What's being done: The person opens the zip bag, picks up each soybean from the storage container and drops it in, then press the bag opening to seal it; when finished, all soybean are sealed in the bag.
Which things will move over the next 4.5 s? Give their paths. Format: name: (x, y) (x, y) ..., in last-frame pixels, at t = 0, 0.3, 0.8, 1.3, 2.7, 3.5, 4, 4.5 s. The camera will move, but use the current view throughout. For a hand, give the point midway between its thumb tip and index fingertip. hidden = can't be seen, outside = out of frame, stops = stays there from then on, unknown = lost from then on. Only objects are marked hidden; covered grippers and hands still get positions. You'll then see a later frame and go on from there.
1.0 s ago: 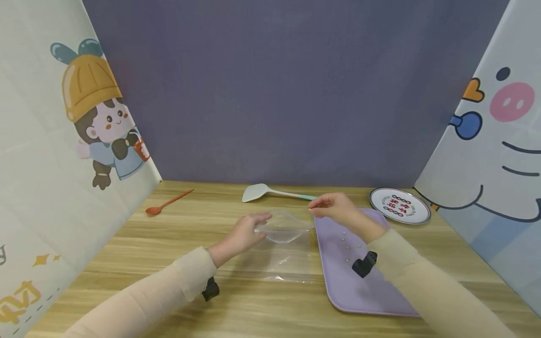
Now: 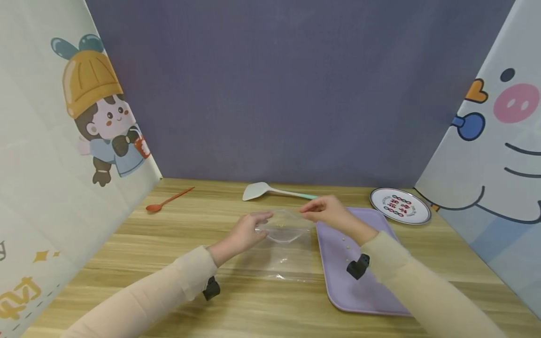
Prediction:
small yellow soybean: (364, 237) (364, 237) (364, 237) (364, 237) (370, 221) (318, 203) (289, 216) hidden
right hand: (305, 215) (324, 214) (354, 216) (378, 225) (373, 223) (321, 205) (291, 219) (297, 217)

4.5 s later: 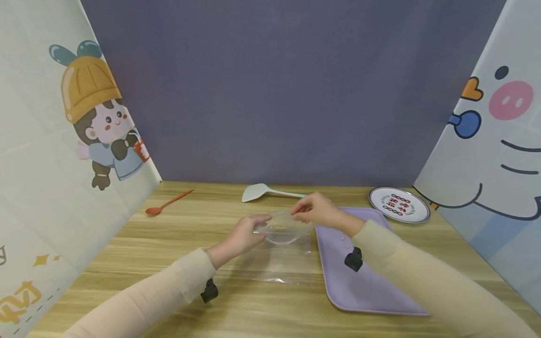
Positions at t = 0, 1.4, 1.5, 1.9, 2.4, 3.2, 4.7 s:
small yellow soybean: (344, 232) (344, 232) (344, 232) (343, 232) (340, 222) (307, 216) hidden
right hand: (295, 218) (349, 235) (349, 236) (347, 235) (344, 224) (310, 216) (342, 223)

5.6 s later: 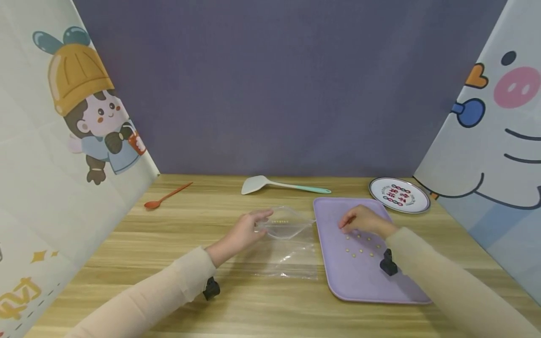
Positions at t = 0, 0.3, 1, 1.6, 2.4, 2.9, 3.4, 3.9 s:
small yellow soybean: (342, 229) (341, 226) (325, 203) (295, 209) hidden hidden hidden hidden
right hand: (344, 230) (344, 225) (327, 206) (296, 210) (305, 205) (332, 209) (350, 230) (350, 238)

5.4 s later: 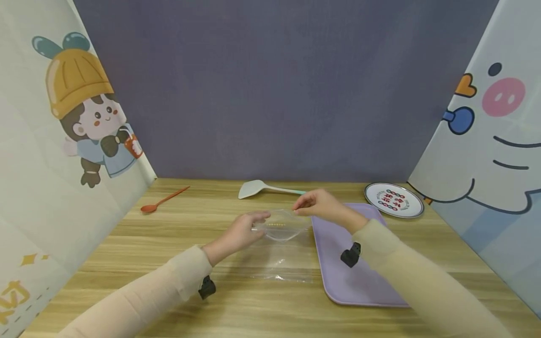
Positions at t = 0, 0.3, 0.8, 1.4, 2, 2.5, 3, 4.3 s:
small yellow soybean: (353, 241) (353, 241) (353, 241) (353, 241) (353, 241) (352, 239) (345, 227) (285, 219)
right hand: (297, 212) (290, 215) (308, 210) (339, 214) (356, 238) (356, 244) (348, 230) (289, 220)

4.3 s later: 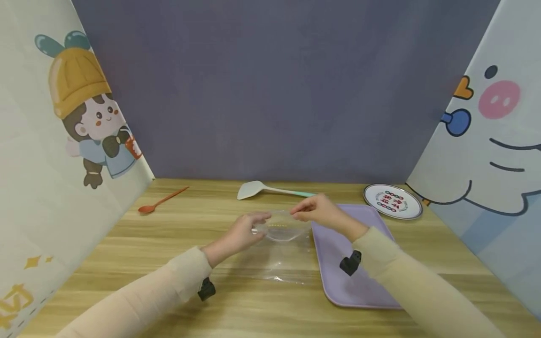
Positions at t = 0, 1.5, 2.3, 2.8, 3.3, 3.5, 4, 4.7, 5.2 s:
small yellow soybean: (344, 250) (344, 250) (340, 253) (341, 250) (328, 231) (314, 223) (289, 217) hidden hidden
right hand: (295, 216) (342, 256) (342, 255) (346, 257) (331, 235) (317, 226) (290, 218) (317, 219) (355, 221)

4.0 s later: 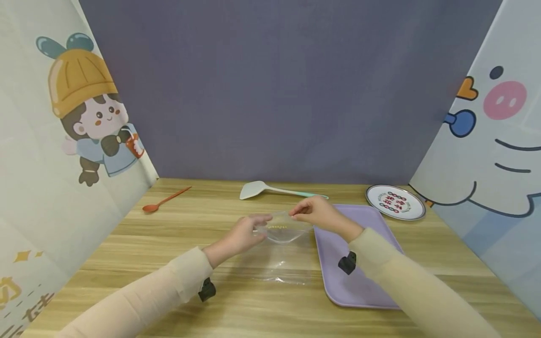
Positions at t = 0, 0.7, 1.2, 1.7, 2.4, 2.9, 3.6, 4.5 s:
small yellow soybean: hidden (367, 246) (367, 246) (367, 246) (364, 243) (342, 221) (299, 215) (294, 214)
right hand: (294, 218) (321, 219) (359, 222) (370, 247) (366, 245) (346, 223) (301, 216) (297, 215)

